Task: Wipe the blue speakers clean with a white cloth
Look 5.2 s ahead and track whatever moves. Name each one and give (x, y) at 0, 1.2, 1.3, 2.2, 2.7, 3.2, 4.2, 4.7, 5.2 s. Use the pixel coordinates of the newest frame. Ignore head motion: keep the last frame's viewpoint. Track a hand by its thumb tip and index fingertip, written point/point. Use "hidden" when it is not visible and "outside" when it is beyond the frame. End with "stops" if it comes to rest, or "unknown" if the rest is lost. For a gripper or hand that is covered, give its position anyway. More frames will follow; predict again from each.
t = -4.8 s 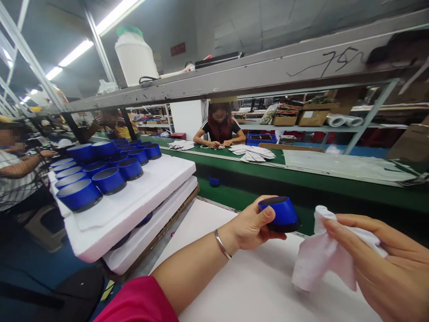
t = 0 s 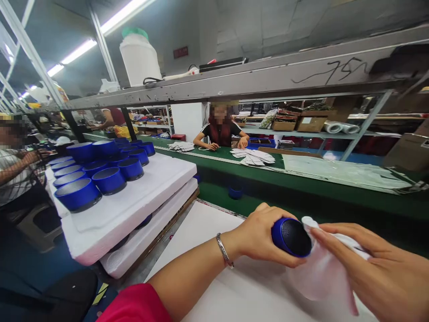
round blue speaker: (292, 238) (288, 251) (284, 250) (290, 232) (289, 236) (291, 236) (291, 230) (290, 246) (292, 238)
white cloth: (323, 264) (303, 259) (299, 261) (305, 258) (309, 257) (332, 285) (298, 277) (301, 267) (322, 278)
left hand: (308, 272)/(299, 230) (307, 286)/(298, 241) (307, 285)/(295, 240) (327, 280)/(299, 221) (311, 272)/(302, 227) (304, 269)/(299, 230) (304, 266)/(302, 236) (307, 275)/(300, 240) (312, 275)/(301, 225)
right hand: (313, 227)/(314, 234) (291, 230)/(286, 237) (293, 229)/(287, 236) unknown

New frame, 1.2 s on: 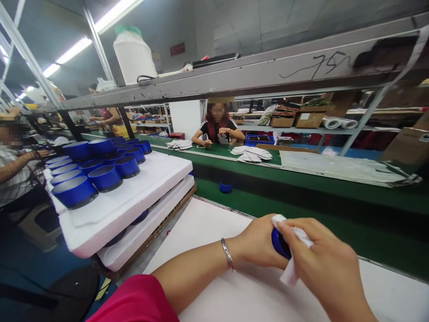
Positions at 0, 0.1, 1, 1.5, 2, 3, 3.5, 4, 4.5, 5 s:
round blue speaker: (280, 241) (277, 242) (280, 223) (280, 227) (282, 227) (282, 222) (282, 237) (283, 229) (284, 230) (278, 225)
white cloth: (292, 248) (289, 250) (293, 247) (295, 245) (316, 271) (285, 264) (290, 255) (308, 265) (298, 263) (286, 254)
left hand: (297, 274)/(289, 233) (297, 273)/(287, 231) (312, 266)/(289, 212) (300, 260)/(292, 218) (293, 258)/(290, 221) (294, 256)/(293, 227) (297, 264)/(292, 231) (300, 263)/(292, 216) (298, 262)/(293, 226) (291, 253)/(288, 221)

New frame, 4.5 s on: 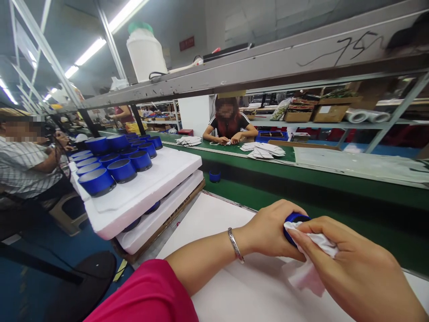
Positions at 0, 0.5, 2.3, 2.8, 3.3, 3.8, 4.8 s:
round blue speaker: (295, 226) (289, 222) (295, 222) (280, 202) (291, 213) (285, 213) (280, 207)
white cloth: (310, 259) (297, 250) hidden (292, 261) (306, 243) (305, 239) (288, 246)
left hand: (309, 259)/(306, 223) (302, 250)/(299, 218) (321, 261)/(301, 208) (308, 232)/(282, 190) (284, 199)/(291, 201) (300, 193)/(286, 211) (299, 190)/(280, 201)

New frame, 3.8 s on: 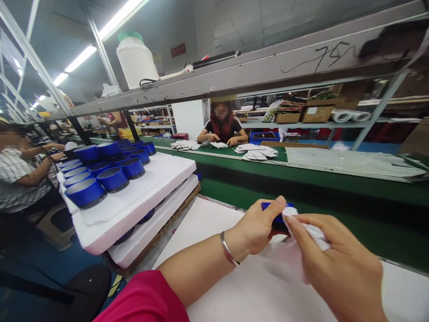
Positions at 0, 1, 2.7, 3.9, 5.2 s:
white cloth: (300, 241) (283, 249) (298, 230) (301, 237) (305, 233)
left hand: (292, 196)/(280, 213) (290, 193)/(274, 204) (287, 192)/(274, 203) unknown
right hand: (287, 219)/(290, 222) (290, 218)/(290, 225) (288, 219)/(289, 214) (288, 219)/(283, 218) (300, 213)/(302, 213)

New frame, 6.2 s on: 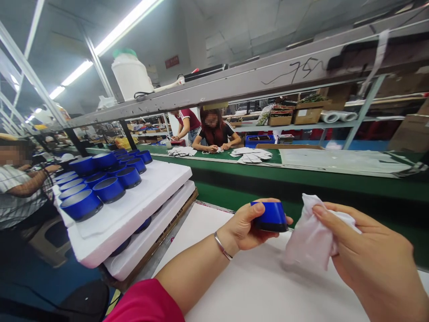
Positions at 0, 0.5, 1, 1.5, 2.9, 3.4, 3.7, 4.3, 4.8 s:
round blue speaker: (269, 216) (275, 217) (236, 189) (218, 192) stops
white cloth: (313, 235) (307, 233) (312, 243) (286, 245) (329, 306) (297, 304) (311, 298) (286, 290) (264, 256)
left hand: (265, 205)/(279, 204) (257, 197)/(281, 204) (243, 189)/(232, 183) (262, 217)/(257, 219) (298, 252)/(278, 242) (266, 228)/(250, 227) (321, 304)/(268, 279) (268, 247)/(254, 233) (285, 245)/(265, 233)
right hand: (309, 205)/(311, 208) (304, 205)/(308, 209) (302, 206)/(303, 209) (284, 215)/(286, 207) (304, 262)/(313, 252) (304, 270)/(319, 271) (314, 251)/(324, 267) (345, 266)/(356, 275) (277, 280)/(277, 275)

